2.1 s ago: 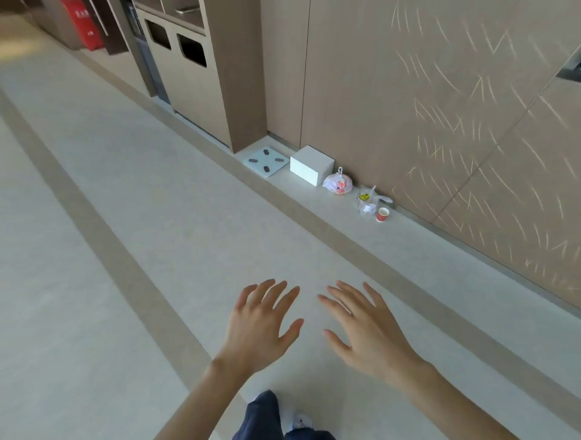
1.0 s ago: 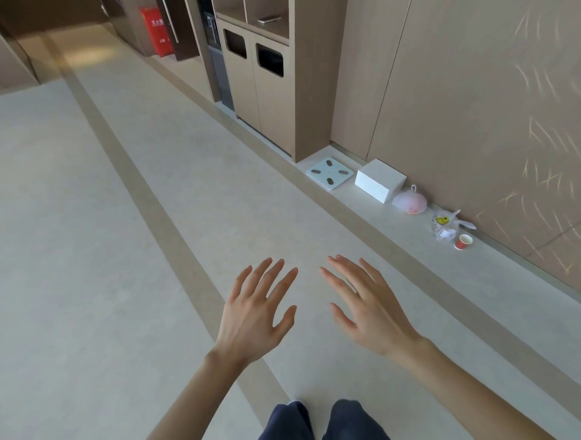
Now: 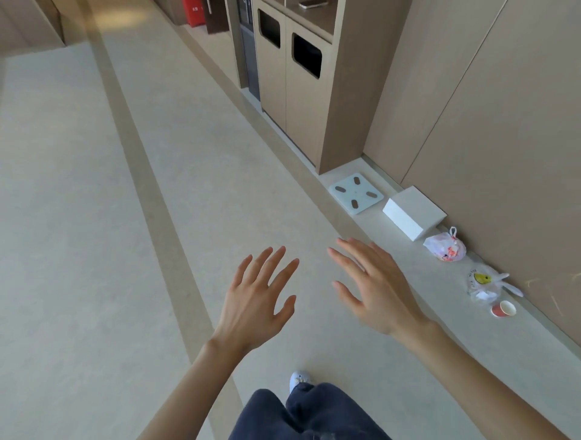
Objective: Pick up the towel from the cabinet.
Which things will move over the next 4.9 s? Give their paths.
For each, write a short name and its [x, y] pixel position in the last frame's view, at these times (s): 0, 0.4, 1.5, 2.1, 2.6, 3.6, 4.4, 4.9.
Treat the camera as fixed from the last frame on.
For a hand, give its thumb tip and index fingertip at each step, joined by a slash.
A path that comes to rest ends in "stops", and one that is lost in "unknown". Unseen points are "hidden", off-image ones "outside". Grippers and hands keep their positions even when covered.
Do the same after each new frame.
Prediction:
left hand: [292, 294]/[292, 264] [292, 252]/[294, 228] [256, 114]/[258, 109] [273, 50]/[272, 47] [265, 43]/[268, 43] [280, 10]/[286, 10] outside [313, 9]/[322, 8]
right hand: [338, 279]/[334, 250] [328, 252]/[324, 229] [280, 112]/[283, 110] [288, 41]/[290, 43] [281, 43]/[283, 38] [292, 10]/[298, 9] [317, 6]/outside [319, 12]/[327, 4]

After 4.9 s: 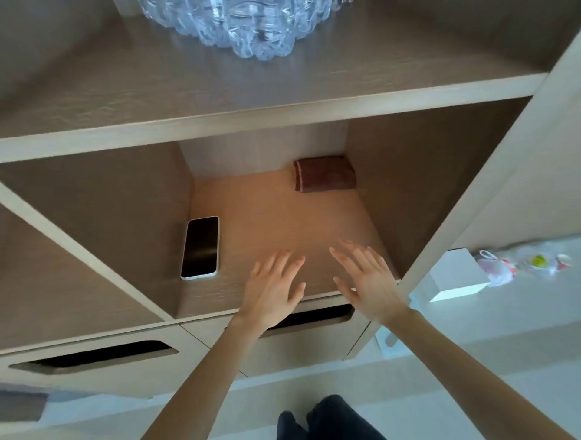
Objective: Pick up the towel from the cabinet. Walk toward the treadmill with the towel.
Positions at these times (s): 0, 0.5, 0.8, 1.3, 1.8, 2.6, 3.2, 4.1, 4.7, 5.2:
brown towel: [325, 174] [325, 174] [325, 174] [317, 180] [326, 248] [306, 252] [288, 262] [363, 324] outside hidden
left hand: [303, 282]/[301, 256] [303, 250]/[304, 229] [302, 234]/[300, 214] [301, 236]/[296, 212] [306, 269]/[301, 241] [303, 276]/[297, 248] [265, 293]/[266, 268] [309, 316]/[323, 296] outside unknown
right hand: [337, 278]/[334, 251] [324, 231]/[326, 205] [320, 200]/[322, 177] [318, 192]/[318, 183] [322, 275]/[324, 258] [295, 271]/[304, 229] [280, 285]/[287, 254] [356, 329]/[367, 303] outside unknown

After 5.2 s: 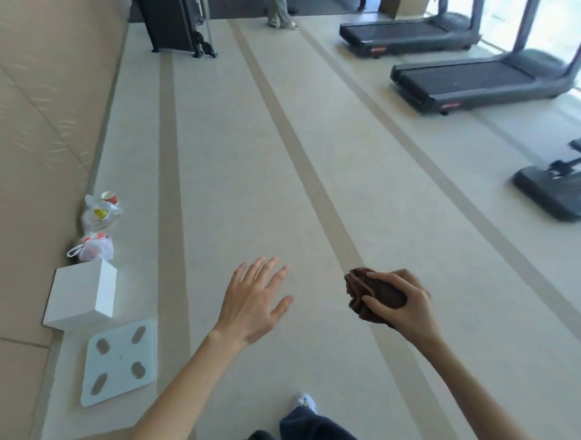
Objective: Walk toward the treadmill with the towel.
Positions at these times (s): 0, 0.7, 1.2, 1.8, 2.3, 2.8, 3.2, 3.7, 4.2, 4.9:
brown towel: [374, 296] [438, 234] [460, 153] [509, 110] [506, 97] [507, 57] [507, 54] [527, 31] [521, 23] [523, 15]
left hand: [289, 295]/[283, 274] [382, 214]/[382, 202] [417, 146]/[419, 141] [465, 105]/[461, 104] [471, 92]/[468, 93] [477, 52]/[475, 55] [479, 52]/[477, 55] [503, 32]/[500, 34] [498, 22]/[495, 25] [501, 15]/[497, 18]
right hand: [363, 301]/[366, 278] [428, 236]/[437, 218] [451, 154]/[461, 144] [501, 112]/[509, 101] [500, 99]/[506, 90] [502, 59]/[508, 51] [503, 54]/[506, 50] [524, 31]/[526, 27] [517, 24]/[521, 19] [519, 15]/[522, 12]

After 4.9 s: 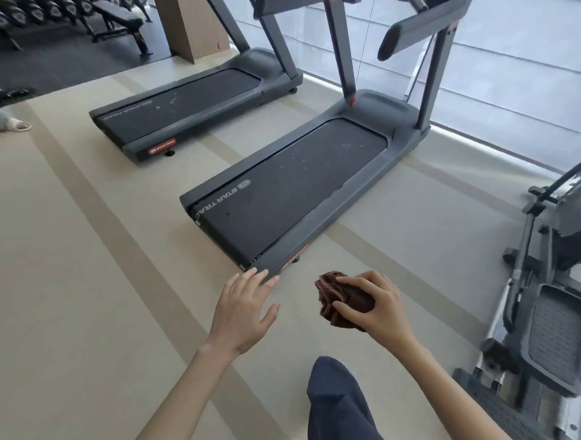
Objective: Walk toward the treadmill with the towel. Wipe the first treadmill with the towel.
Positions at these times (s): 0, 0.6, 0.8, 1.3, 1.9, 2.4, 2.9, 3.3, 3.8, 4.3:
brown towel: [344, 300] [349, 183] [328, 163] [284, 130] [274, 163] [270, 214] [261, 218] [259, 225] [228, 221] [234, 234]
left hand: [275, 303]/[273, 283] [298, 204]/[290, 200] [285, 181]/[278, 180] [258, 154]/[252, 156] [264, 190]/[257, 193] [259, 235]/[251, 231] [256, 239]/[248, 234] [251, 244]/[243, 240] [251, 246]/[243, 242] [258, 255]/[248, 255]
right hand: [334, 303]/[337, 281] [343, 186]/[339, 173] [323, 166]/[319, 156] [281, 132]/[276, 127] [273, 166]/[267, 163] [270, 217]/[265, 213] [258, 222]/[255, 218] [259, 231]/[254, 225] [225, 225]/[222, 221] [232, 239]/[228, 235]

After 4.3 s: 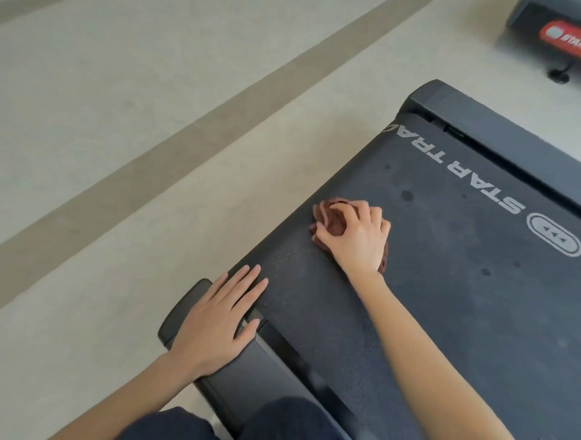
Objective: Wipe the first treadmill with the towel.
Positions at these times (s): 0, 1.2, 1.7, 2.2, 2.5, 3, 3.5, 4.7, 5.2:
brown towel: [338, 225] [401, 275] [465, 399] outside [549, 424] outside outside outside outside
left hand: [258, 315]/[264, 278] [340, 278]/[338, 241] [418, 347]/[424, 307] [427, 361]/[435, 322] [429, 364]/[433, 323] [450, 411]/[453, 360] [462, 429]/[473, 391] outside outside
right hand: [319, 220]/[334, 209] [384, 271]/[405, 264] [447, 388]/[469, 378] outside [525, 410]/[556, 408] outside outside outside outside

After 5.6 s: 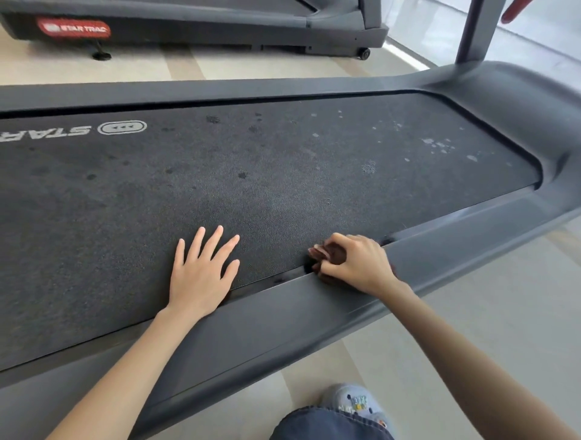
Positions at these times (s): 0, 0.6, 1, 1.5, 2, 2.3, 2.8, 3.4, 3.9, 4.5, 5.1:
brown towel: [330, 259] [297, 247] [325, 184] [273, 201] [244, 187] [178, 212] [251, 201] [338, 211] [347, 219] [354, 190] [322, 176]
left hand: [235, 261]/[234, 239] [237, 255]/[232, 237] [238, 247]/[229, 229] [208, 241]/[197, 224] [180, 250]/[161, 231] [180, 253]/[156, 233] [205, 232]/[199, 220] [307, 211]/[297, 191] [305, 215]/[296, 190] [305, 214]/[293, 197] [304, 214]/[293, 200]
right hand: [321, 263]/[328, 248] [291, 261]/[282, 242] [312, 185]/[319, 175] [266, 205]/[266, 188] [234, 189]/[236, 174] [169, 221]/[166, 200] [246, 207]/[247, 192] [332, 218]/[336, 200] [336, 225]/[344, 210] [346, 193]/[356, 179] [315, 179]/[322, 166]

